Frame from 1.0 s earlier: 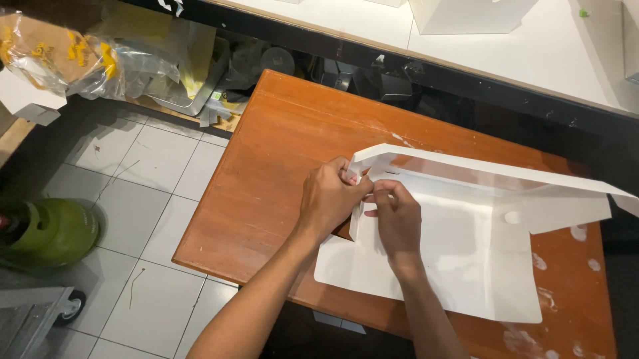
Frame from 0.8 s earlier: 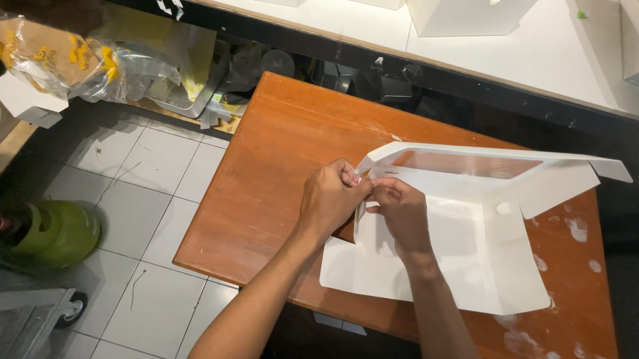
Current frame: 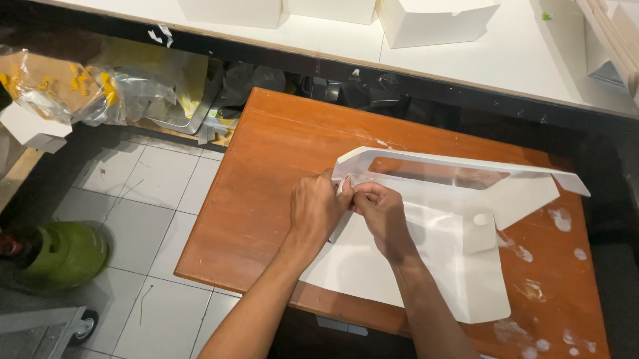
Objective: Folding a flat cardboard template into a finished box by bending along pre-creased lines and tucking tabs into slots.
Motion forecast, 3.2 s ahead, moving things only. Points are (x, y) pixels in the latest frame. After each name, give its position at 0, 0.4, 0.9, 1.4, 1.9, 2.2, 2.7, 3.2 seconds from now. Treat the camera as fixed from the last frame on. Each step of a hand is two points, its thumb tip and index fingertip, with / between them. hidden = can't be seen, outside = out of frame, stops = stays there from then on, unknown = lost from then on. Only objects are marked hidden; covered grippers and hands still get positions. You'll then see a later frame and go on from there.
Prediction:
right hand: (353, 196)/(347, 192) (356, 190)/(351, 188) (354, 192)/(350, 192) (352, 189)/(346, 190) stops

